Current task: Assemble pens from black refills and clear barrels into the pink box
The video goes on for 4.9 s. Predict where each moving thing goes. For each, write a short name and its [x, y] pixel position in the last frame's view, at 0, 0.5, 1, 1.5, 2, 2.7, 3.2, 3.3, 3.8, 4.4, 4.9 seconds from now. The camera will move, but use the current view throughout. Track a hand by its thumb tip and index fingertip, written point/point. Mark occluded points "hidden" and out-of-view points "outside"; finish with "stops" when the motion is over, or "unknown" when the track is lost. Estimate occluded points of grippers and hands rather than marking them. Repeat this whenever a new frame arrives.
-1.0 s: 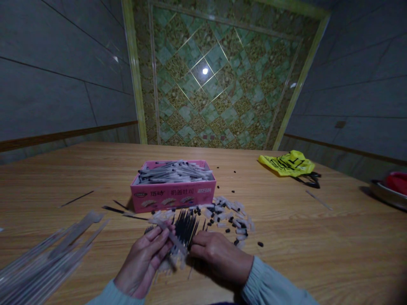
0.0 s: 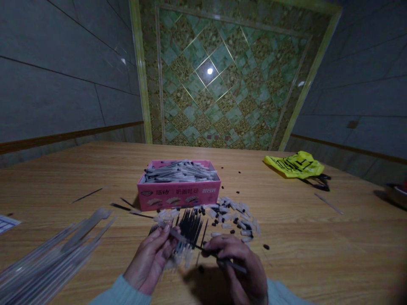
clear pen barrel: [173, 233] [181, 239] [167, 228] [175, 235] [177, 236] stops
black pen refill: [216, 257] [196, 246] hidden hidden hidden hidden hidden hidden hidden hidden hidden
small black pen end cap: [201, 269] [201, 269] [203, 258] [204, 250] [205, 243] [205, 246] [207, 246] [205, 244] hidden hidden hidden
left hand: [170, 232]/[172, 223] [182, 236]/[180, 232] [166, 229]/[169, 222] [177, 235]/[178, 231] [182, 234]/[180, 232] [185, 232]/[177, 232] stops
right hand: [224, 260]/[220, 259] [211, 252]/[206, 247] [203, 263]/[204, 263] [208, 239]/[208, 240] [206, 247]/[211, 240] [203, 252]/[207, 247] [207, 238]/[204, 259] [203, 244]/[205, 251] [207, 241]/[206, 261] [204, 246]/[207, 261] [204, 249]/[208, 261]

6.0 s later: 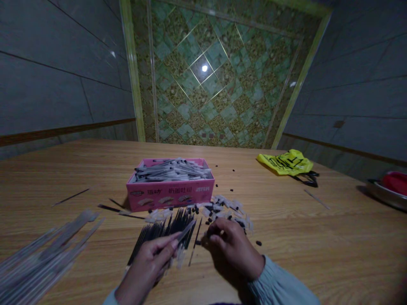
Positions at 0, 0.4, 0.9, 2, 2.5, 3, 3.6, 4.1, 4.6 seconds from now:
clear pen barrel: [179, 239] [179, 239] [178, 239] [186, 244] [188, 248] [185, 249] [187, 252] [185, 251] [186, 255]
clear pen tip: hidden hidden hidden [205, 230] [207, 235] [205, 238] [205, 243] [202, 243] [206, 240]
left hand: [179, 240]/[183, 236] [179, 240]/[182, 235] [179, 239]/[181, 236] [185, 245]/[189, 246] [182, 245]/[185, 263] [186, 250]/[184, 270] [176, 262]/[188, 251] [184, 251]/[182, 271] [182, 248]/[176, 270]
right hand: [215, 239]/[210, 238] [206, 245]/[203, 244] [206, 227]/[201, 225] [208, 229]/[205, 227] [208, 236]/[202, 237] [205, 235]/[203, 245] [204, 238]/[208, 248] [205, 239]/[203, 249] [206, 240]/[200, 243]

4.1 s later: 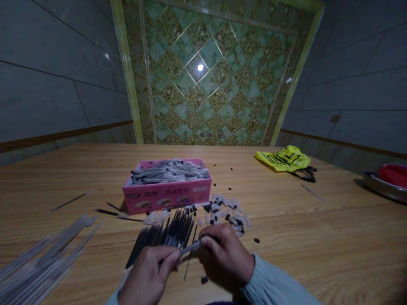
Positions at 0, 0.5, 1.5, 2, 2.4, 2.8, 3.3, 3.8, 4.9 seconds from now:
clear pen barrel: [182, 252] [183, 255] [180, 243] [182, 247] [182, 246] [181, 250] [183, 251] [184, 246] [183, 246]
clear pen tip: [200, 243] [202, 240] [201, 232] [202, 238] [200, 236] [200, 242] [203, 243] [201, 236] [205, 231]
left hand: [182, 252]/[181, 272] [179, 249]/[174, 271] [176, 244]/[180, 254] [180, 246]/[180, 263] [180, 242]/[179, 264] [182, 250]/[175, 274] [179, 257]/[183, 257] [184, 245]/[178, 272] [175, 240]/[173, 269]
right hand: [202, 239]/[201, 249] [203, 240]/[198, 244] [201, 227]/[200, 230] [202, 226]/[204, 243] [203, 238]/[197, 234] [204, 241]/[195, 240] [200, 241]/[197, 248] [202, 232]/[198, 236] [208, 227]/[202, 231]

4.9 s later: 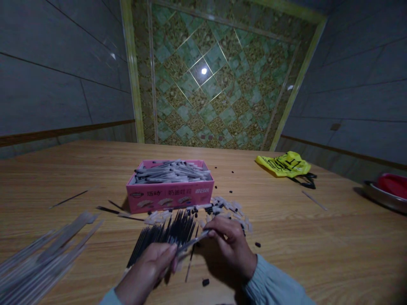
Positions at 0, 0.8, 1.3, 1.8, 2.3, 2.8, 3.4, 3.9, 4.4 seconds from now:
clear pen barrel: [185, 247] [181, 240] [179, 239] [180, 239] [183, 243] [187, 251] [185, 252] [186, 251] [200, 187]
clear pen tip: hidden hidden hidden hidden [205, 229] [204, 239] [201, 242] [202, 243] [218, 189]
left hand: [178, 240]/[174, 270] [178, 237]/[179, 257] [176, 236]/[178, 255] [178, 238]/[179, 257] [180, 242]/[180, 263] [184, 248]/[182, 272] [181, 249]/[180, 274] [178, 259]/[182, 254] [169, 238]/[171, 215]
right hand: [211, 228]/[205, 232] [205, 230]/[204, 227] [206, 224]/[203, 222] [211, 224]/[206, 221] [208, 229]/[204, 224] [202, 241]/[202, 235] [204, 241]/[197, 241] [202, 240]/[199, 246] [221, 187]/[221, 185]

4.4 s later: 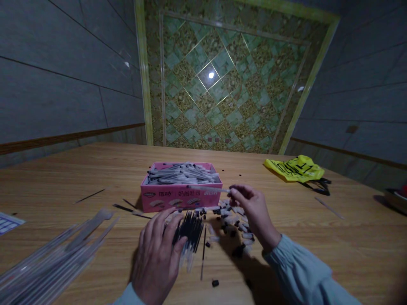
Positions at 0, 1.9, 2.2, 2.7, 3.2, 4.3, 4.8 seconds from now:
bunch of clear pen barrels: [52, 259] [85, 269] [123, 263] [130, 261] [114, 264] stops
clear pen barrel: hidden hidden hidden hidden hidden [205, 240] [177, 225]
left hand: [180, 237]/[182, 215] [110, 250]/[112, 225] [136, 248]/[137, 225] [119, 288]/[116, 298] outside [189, 227]/[192, 222] [179, 224]/[177, 220]
right hand: [230, 190]/[229, 188] outside/[176, 304] outside/[176, 300] outside outside outside [202, 259]/[198, 255]

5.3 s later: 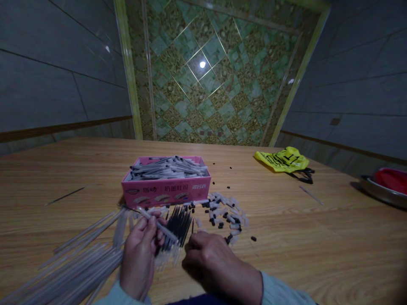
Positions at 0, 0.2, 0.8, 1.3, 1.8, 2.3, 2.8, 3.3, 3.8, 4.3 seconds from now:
clear pen barrel: [158, 225] [161, 226] [164, 227] [166, 228] [180, 233] [163, 223] [165, 225] [166, 225] [169, 228] [171, 229]
black pen refill: hidden hidden [219, 230] [213, 237] [197, 235] hidden hidden hidden hidden hidden
left hand: [161, 218]/[161, 214] [164, 219]/[163, 216] [161, 226]/[161, 223] [161, 227]/[163, 224] [180, 233]/[182, 227] [163, 227]/[163, 222] [167, 229]/[167, 222] [168, 229]/[170, 222] [177, 229]/[177, 225] [181, 228]/[179, 228]
right hand: [191, 265]/[193, 269] [191, 262]/[194, 264] [235, 233]/[235, 231] [229, 243]/[227, 242] [209, 236]/[205, 236] [226, 215]/[219, 208] [217, 221]/[207, 216] [210, 224]/[206, 225] [199, 237]/[198, 234] [200, 241]/[199, 236]

